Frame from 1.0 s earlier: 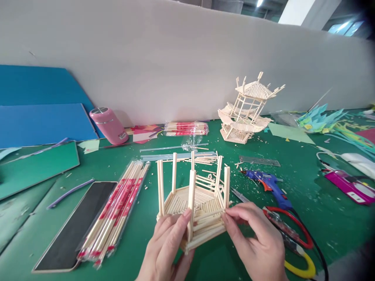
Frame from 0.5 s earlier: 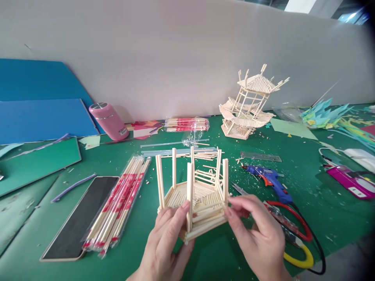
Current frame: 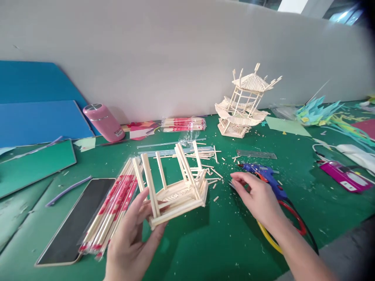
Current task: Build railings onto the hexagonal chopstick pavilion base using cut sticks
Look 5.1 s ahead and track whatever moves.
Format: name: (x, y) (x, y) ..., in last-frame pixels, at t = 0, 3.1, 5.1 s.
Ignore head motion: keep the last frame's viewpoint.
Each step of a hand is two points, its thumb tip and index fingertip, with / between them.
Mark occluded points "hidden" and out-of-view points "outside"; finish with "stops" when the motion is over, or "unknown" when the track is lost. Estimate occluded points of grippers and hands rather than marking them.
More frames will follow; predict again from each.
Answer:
hexagonal chopstick pavilion base: (175, 195) (179, 182) (180, 183)
left hand: (158, 220)/(147, 191) (177, 203)/(172, 175) (176, 200)/(169, 172)

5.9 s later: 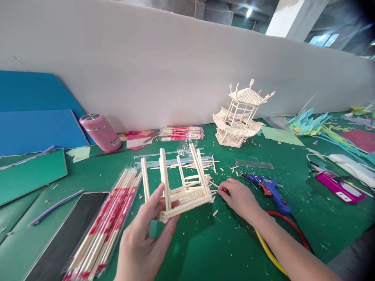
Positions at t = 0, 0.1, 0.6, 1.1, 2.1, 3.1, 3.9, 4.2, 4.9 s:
hexagonal chopstick pavilion base: (179, 195) (179, 195) (178, 195) (181, 199) (178, 201) stops
short cut stick: hidden hidden hidden (224, 185) (187, 203) (191, 199) (186, 203) (184, 205) (183, 205)
left hand: (172, 215)/(163, 186) (172, 215)/(162, 186) (172, 215)/(161, 186) (178, 218)/(174, 189) (181, 226)/(178, 193) stops
right hand: (220, 190)/(222, 193) (219, 190)/(221, 191) (231, 182)/(231, 187) (229, 188)/(227, 185) (195, 204)/(188, 204) (200, 204)/(190, 195) (195, 203)/(187, 207) (196, 201)/(189, 210) (195, 201)/(190, 212)

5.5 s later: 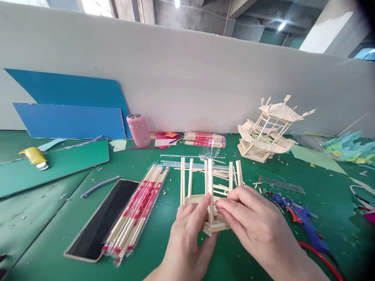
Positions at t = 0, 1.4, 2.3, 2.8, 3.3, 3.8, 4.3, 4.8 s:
hexagonal chopstick pavilion base: (211, 205) (211, 205) (211, 205) (214, 205) (199, 204) (194, 203) (200, 198) (203, 195)
short cut stick: hidden hidden hidden hidden hidden hidden (229, 192) (238, 186)
left hand: (211, 226)/(214, 196) (210, 227)/(215, 197) (209, 229)/(215, 198) (207, 224)/(213, 196) (185, 223)/(182, 193) (179, 224)/(173, 194) (189, 214)/(185, 185) (196, 209)/(197, 182)
right hand: (229, 206)/(219, 212) (228, 206)/(219, 209) (228, 207)/(218, 208) (274, 198)/(273, 180) (286, 211)/(284, 207) (236, 199)/(235, 195) (233, 199)/(234, 198) (245, 187)/(233, 184)

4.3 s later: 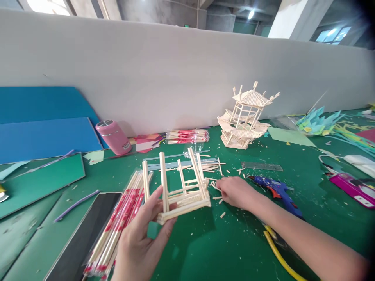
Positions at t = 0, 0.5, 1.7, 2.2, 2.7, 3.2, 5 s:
hexagonal chopstick pavilion base: (178, 198) (181, 194) (178, 196) (178, 197) (179, 193) (180, 193) (183, 214)
short cut stick: (214, 184) (210, 179) (191, 191) (190, 192) (222, 179) hidden hidden
left hand: (169, 216)/(161, 188) (175, 210)/(172, 183) (173, 214)/(171, 186) (173, 215)/(170, 186) (171, 208)/(166, 180) (171, 208)/(163, 180) (171, 250)/(169, 226)
right hand: (218, 191)/(220, 189) (216, 179)/(206, 179) (199, 188)/(190, 192) (200, 187)/(191, 192) (227, 181)/(225, 183) (225, 181)/(224, 182) unknown

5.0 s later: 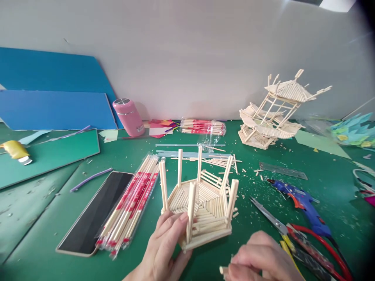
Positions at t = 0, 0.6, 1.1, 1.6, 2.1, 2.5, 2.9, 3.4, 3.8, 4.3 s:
cut chopstick rail piece: hidden outside (218, 266) (212, 253) (208, 248) (207, 244) stops
left hand: (182, 243)/(186, 219) (194, 247)/(198, 228) outside (212, 253)/(214, 266) (210, 248)/(212, 263) (208, 244)/(210, 267) stops

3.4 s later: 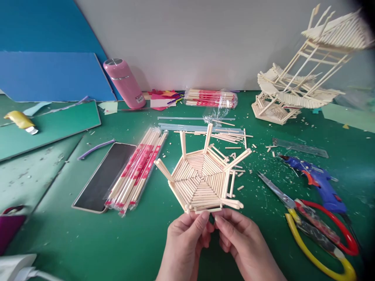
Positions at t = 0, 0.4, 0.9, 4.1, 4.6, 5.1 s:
right hand: (216, 216)/(211, 222) (217, 216)/(212, 223) (217, 216)/(213, 224) (229, 144)/(227, 139) (221, 138)/(219, 133) (204, 136)/(203, 130)

